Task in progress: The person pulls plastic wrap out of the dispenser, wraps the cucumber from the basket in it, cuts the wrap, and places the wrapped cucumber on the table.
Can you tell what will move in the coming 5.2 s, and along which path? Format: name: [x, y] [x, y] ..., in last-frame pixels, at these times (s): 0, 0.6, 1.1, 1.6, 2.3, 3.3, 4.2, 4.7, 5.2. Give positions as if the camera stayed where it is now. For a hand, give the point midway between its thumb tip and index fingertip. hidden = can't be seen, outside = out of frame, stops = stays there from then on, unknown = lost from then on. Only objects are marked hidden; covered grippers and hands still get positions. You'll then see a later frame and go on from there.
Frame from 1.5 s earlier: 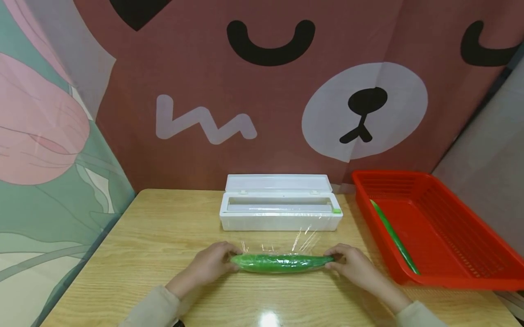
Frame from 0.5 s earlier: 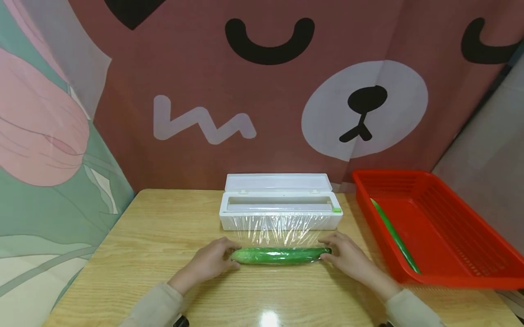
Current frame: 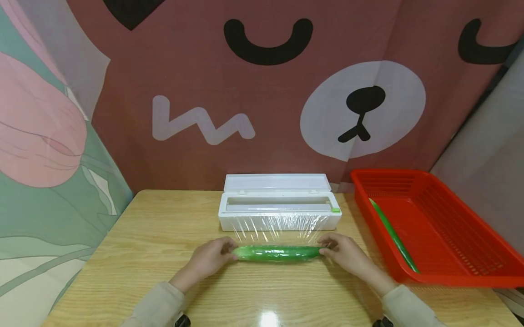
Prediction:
green cucumber: [278, 253] [278, 248] [278, 249] [278, 247] [276, 242] [283, 249] stops
left hand: [240, 254] [239, 248] [242, 247] [244, 249] [245, 244] [248, 242] [276, 231] [300, 224] [322, 219]
right hand: [322, 248] [322, 245] [320, 247] [316, 247] [316, 243] [338, 219] [337, 208] stops

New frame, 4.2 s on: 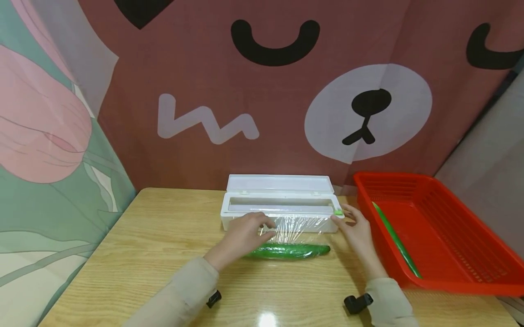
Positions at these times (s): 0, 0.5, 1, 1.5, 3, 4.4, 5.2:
left hand: [278, 232] [302, 226] [325, 221] [341, 216] [341, 213] [335, 214] [320, 214]

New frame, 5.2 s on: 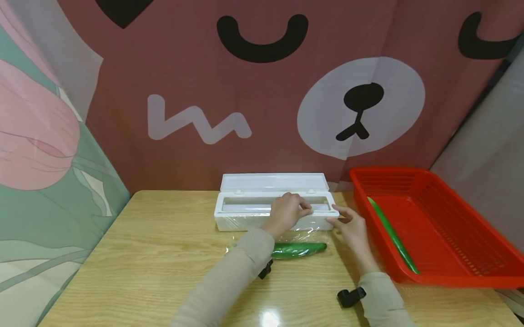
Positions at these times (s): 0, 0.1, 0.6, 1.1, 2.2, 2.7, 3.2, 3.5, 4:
left hand: [315, 212] [314, 211] [313, 212] [307, 212] [292, 212] [287, 212] stops

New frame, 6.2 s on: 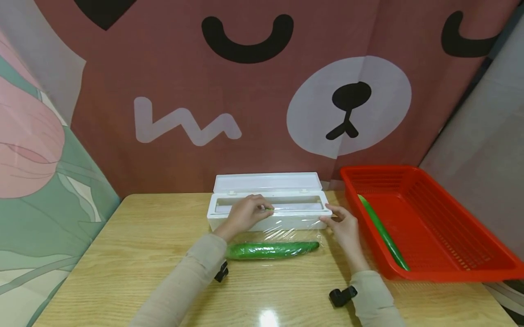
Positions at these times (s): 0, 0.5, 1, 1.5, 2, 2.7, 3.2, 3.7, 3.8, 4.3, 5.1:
clear plastic wrap sheet: [271, 233] [271, 233] [271, 233] [271, 233] [271, 233] [271, 233] [271, 233] [271, 233] [271, 233] [270, 236] [270, 248]
small green cutter slider: [271, 210] hidden hidden hidden hidden hidden [211, 213] stops
left hand: [276, 212] [253, 212] [243, 213] [229, 213] [225, 214] [216, 214] [220, 213] [222, 219] [221, 220] [219, 227] [215, 250]
right hand: [325, 212] [326, 212] [326, 212] [326, 212] [326, 212] [326, 212] [326, 212] [326, 211] [326, 212] [327, 221] [328, 249]

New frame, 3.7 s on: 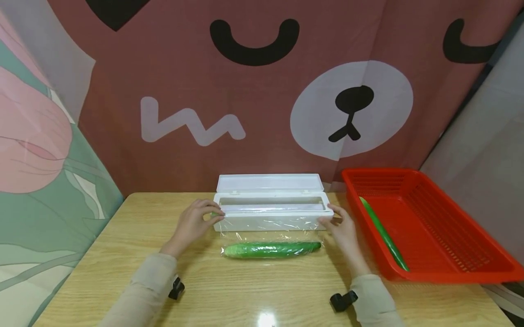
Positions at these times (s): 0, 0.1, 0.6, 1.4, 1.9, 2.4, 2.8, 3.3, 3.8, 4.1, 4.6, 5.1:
clear plastic wrap sheet: [273, 234] [273, 234] [273, 236] [273, 247] [273, 251] [272, 253] [273, 252] [272, 250] [271, 248] stops
left hand: [225, 218] [224, 219] [223, 226] [219, 248] [223, 266] [222, 264] [228, 246] [237, 248] [237, 247] [237, 246] [237, 241] [234, 244]
right hand: [327, 212] [328, 212] [329, 222] [330, 249] [330, 256] [329, 251] [318, 239] [310, 245] stops

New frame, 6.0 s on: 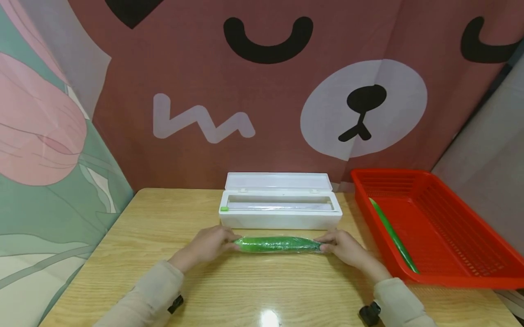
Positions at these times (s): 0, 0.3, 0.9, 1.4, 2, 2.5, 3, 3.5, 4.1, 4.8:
green cucumber: [278, 243] [278, 244] [274, 242] [262, 238] [234, 239] [210, 242] [189, 242] [167, 246] [147, 253] [143, 256]
clear plastic wrap sheet: [278, 243] [278, 244] [274, 242] [262, 238] [234, 239] [210, 242] [189, 242] [167, 246] [147, 253] [143, 256]
left hand: [243, 246] [243, 247] [241, 242] [227, 237] [195, 237] [172, 241] [150, 243] [126, 254] [104, 263] [101, 271]
right hand: [319, 246] [319, 243] [319, 240] [306, 238] [279, 243] [257, 244] [238, 243] [218, 239] [200, 238] [197, 239]

